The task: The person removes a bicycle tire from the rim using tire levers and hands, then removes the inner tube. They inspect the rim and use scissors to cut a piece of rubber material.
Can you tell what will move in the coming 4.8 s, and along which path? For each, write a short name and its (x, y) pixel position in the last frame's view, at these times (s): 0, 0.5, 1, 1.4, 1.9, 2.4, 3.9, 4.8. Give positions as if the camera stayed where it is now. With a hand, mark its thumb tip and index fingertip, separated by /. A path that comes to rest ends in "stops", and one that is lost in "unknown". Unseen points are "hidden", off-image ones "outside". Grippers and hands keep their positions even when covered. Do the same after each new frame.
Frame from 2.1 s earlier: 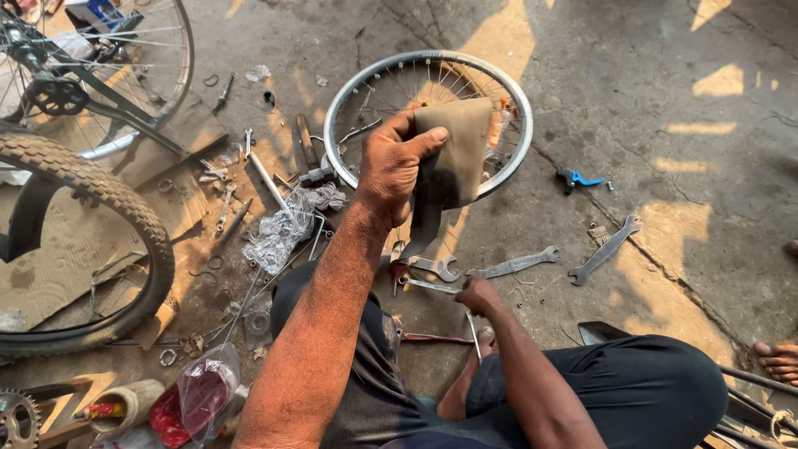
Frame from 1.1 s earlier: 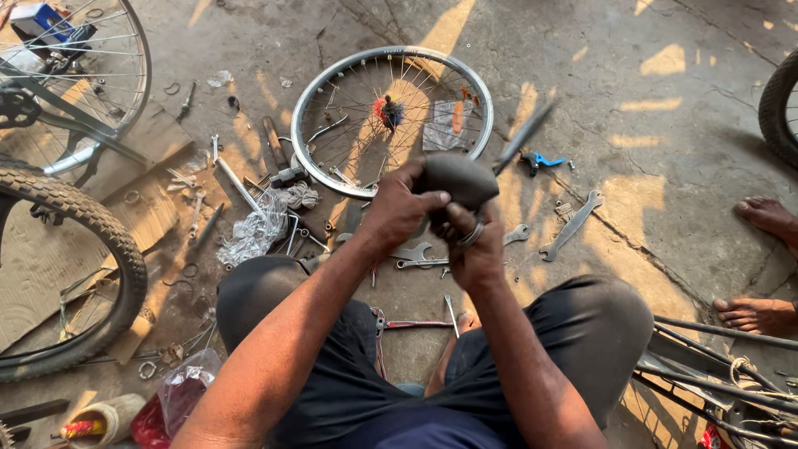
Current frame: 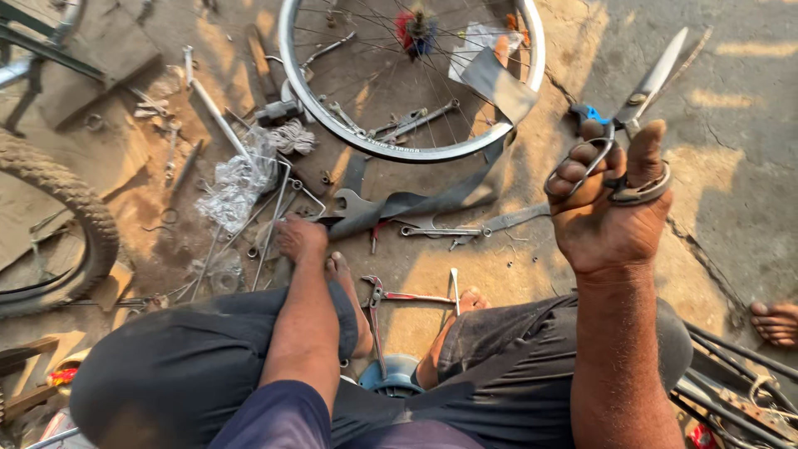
dark grey rubber inner tube strip: (430, 203) (385, 41) (456, 165) (476, 145) (487, 148) (436, 174) (315, 13) (379, 51)
large metal scissors: (630, 115) (636, 109) (519, 102) (569, 55) (613, 46) (505, 88) (421, 209) (415, 195)
left hand: (314, 221)/(290, 219) (337, 5)/outside (470, 143)/(471, 125) (468, 148)/(479, 140) (471, 147)/(436, 159) (426, 143)/(437, 131) (304, 32)/outside (369, 90)/(366, 28)
right hand: (670, 132)/(593, 138) (663, 132)/(591, 130) (469, 164)/(477, 128) (523, 143)/(518, 97) (574, 88)/(563, 69) (464, 149)/(473, 107) (428, 298)/(407, 221) (421, 289)/(415, 199)

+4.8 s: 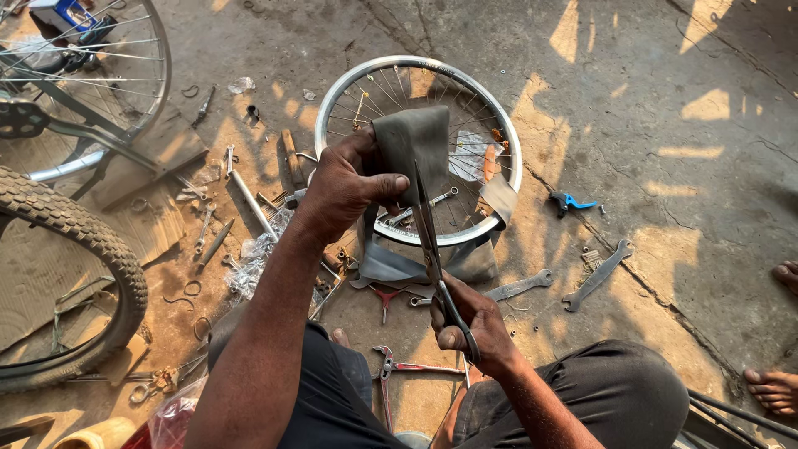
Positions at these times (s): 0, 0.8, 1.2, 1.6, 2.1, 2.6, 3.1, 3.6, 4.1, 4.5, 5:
dark grey rubber inner tube strip: (411, 156) (418, 154) (438, 174) (443, 183) (445, 185) (423, 159) (433, 174) (415, 155) (417, 162) (434, 172) (420, 153)
left hand: (405, 181)/(401, 141) (409, 187)/(409, 140) (423, 201)/(423, 159) (424, 178)/(426, 171) (435, 213)/(435, 162) (409, 155)/(411, 133) (430, 201)/(427, 160) (406, 169)/(405, 142) (417, 186)/(413, 154) (416, 190)/(419, 159) (402, 156)/(402, 137)
right hand: (446, 339)/(432, 266) (432, 346)/(435, 271) (433, 326)/(438, 257) (428, 328)/(434, 260) (444, 330)/(442, 258) (426, 340)/(435, 267) (439, 335)/(435, 262) (425, 338)/(427, 265) (430, 331)/(435, 263) (429, 324)/(435, 259) (420, 335)/(428, 261)

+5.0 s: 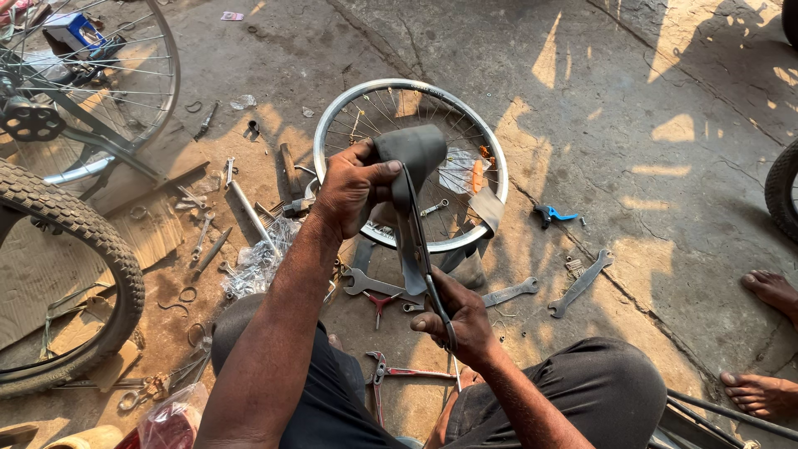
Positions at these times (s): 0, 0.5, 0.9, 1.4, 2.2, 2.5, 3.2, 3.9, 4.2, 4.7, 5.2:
dark grey rubber inner tube strip: (414, 160) (424, 177) (432, 180) (428, 172) (437, 180) (428, 177) (431, 180) (422, 170) (437, 183) (437, 177) (430, 174)
left hand: (399, 160)/(398, 145) (413, 189)/(407, 165) (419, 212)/(413, 165) (419, 203)/(415, 159) (424, 213)/(422, 166) (426, 197)/(419, 169) (414, 200)/(418, 165) (409, 179)/(408, 150) (426, 218)/(421, 159) (418, 199)/(420, 161) (418, 170)/(423, 159)
right hand: (414, 327)/(421, 261) (421, 321)/(426, 259) (424, 315)/(426, 259) (421, 316)/(427, 262) (428, 323)/(432, 260) (418, 322)/(430, 257) (443, 325)/(425, 260) (419, 329)/(423, 262) (437, 320)/(430, 253) (420, 323)/(430, 259) (417, 322)/(433, 258)

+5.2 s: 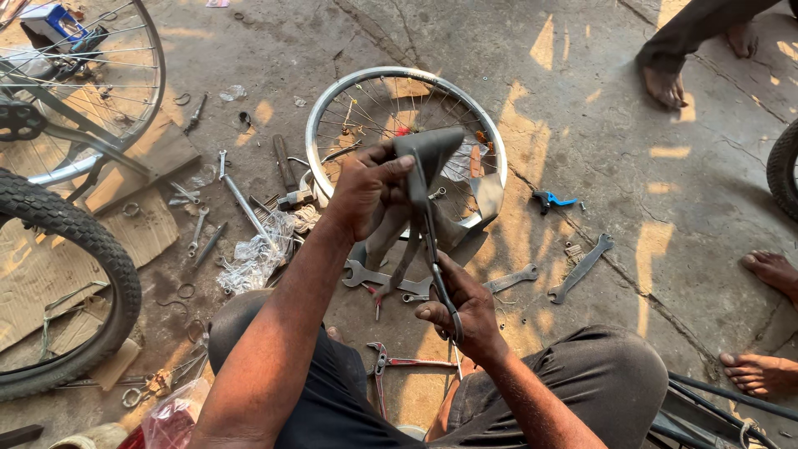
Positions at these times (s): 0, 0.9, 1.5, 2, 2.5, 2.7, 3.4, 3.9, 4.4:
dark grey rubber inner tube strip: (426, 162) (426, 164) (454, 184) (430, 166) (441, 176) (428, 171) (419, 171) (440, 185) (428, 187)
large metal scissors: (433, 252) (430, 249) (450, 262) (435, 260) (442, 258) (434, 259) (429, 258) (441, 257) (432, 259)
left hand: (414, 159)/(419, 147) (408, 161)/(411, 141) (440, 227)/(443, 164) (409, 168)/(415, 151) (431, 211)/(428, 165) (410, 162)/(419, 147) (401, 163)/(406, 147) (429, 211)/(425, 163) (412, 183)/(415, 161)
right hand: (417, 314)/(431, 248) (421, 317)/(431, 249) (448, 351)/(448, 270) (421, 335)/(439, 263) (425, 331)/(444, 259) (423, 332)/(435, 263) (415, 329)/(432, 257) (431, 322)/(445, 251) (418, 325)/(438, 257)

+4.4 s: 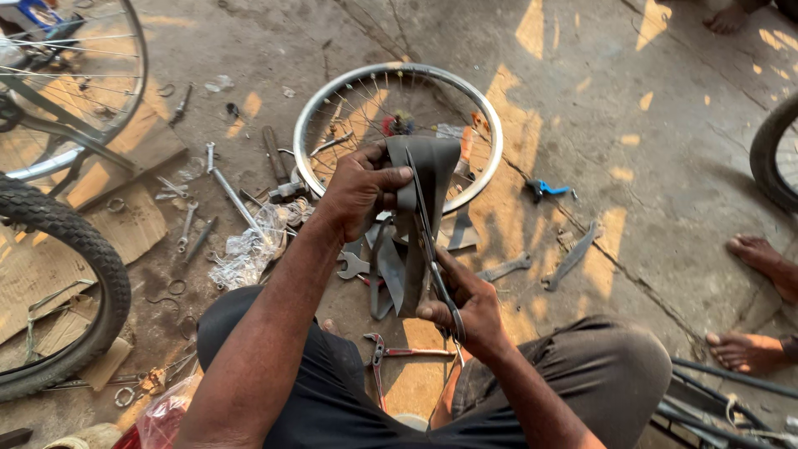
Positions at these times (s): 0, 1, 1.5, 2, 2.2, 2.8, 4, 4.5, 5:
dark grey rubber inner tube strip: (424, 175) (421, 173) (435, 176) (411, 155) (429, 174) (402, 158) (427, 164) (421, 169) (399, 153)
left hand: (408, 171)/(410, 149) (398, 148)/(404, 139) (424, 199)/(424, 162) (401, 166)/(399, 136) (420, 196)/(420, 160) (389, 150)/(388, 133) (418, 191)/(411, 148) (411, 184)/(408, 154) (388, 146)/(388, 122)
right hand: (417, 313)/(434, 246) (416, 317)/(431, 249) (438, 318)/(442, 244) (416, 318)/(433, 250) (436, 311)/(442, 242) (413, 323)/(428, 252) (430, 315)/(440, 244) (424, 309)/(436, 240) (411, 322)/(423, 248)

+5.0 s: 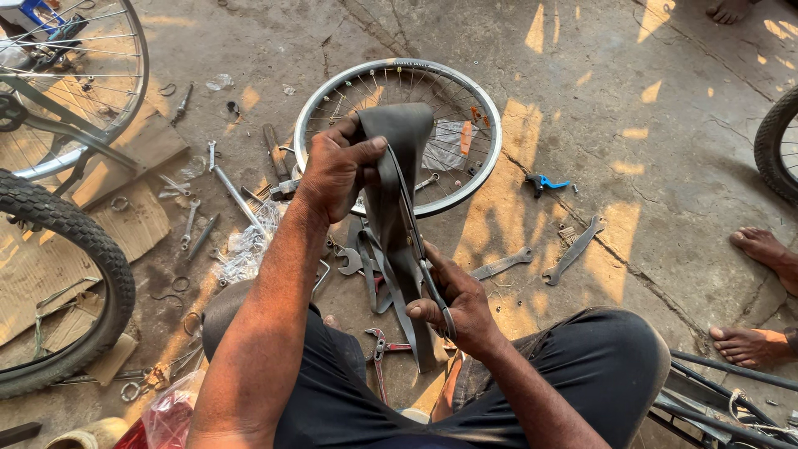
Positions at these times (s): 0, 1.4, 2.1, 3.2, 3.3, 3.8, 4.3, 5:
dark grey rubber inner tube strip: (397, 147) (414, 149) (415, 151) (417, 160) (414, 158) (408, 146) (423, 169) (403, 146)
left hand: (385, 140)/(385, 117) (406, 174)/(400, 134) (406, 176)/(404, 139) (405, 174)/(401, 149) (403, 171)/(403, 143) (400, 172)/(396, 133) (412, 186)/(413, 149) (384, 149)/(384, 120)
right hand: (410, 314)/(422, 241) (413, 311)/(430, 240) (414, 312)/(430, 241) (423, 307)/(430, 238) (426, 311)/(423, 237) (422, 308)/(417, 253) (428, 309)/(420, 248) (404, 317)/(412, 252)

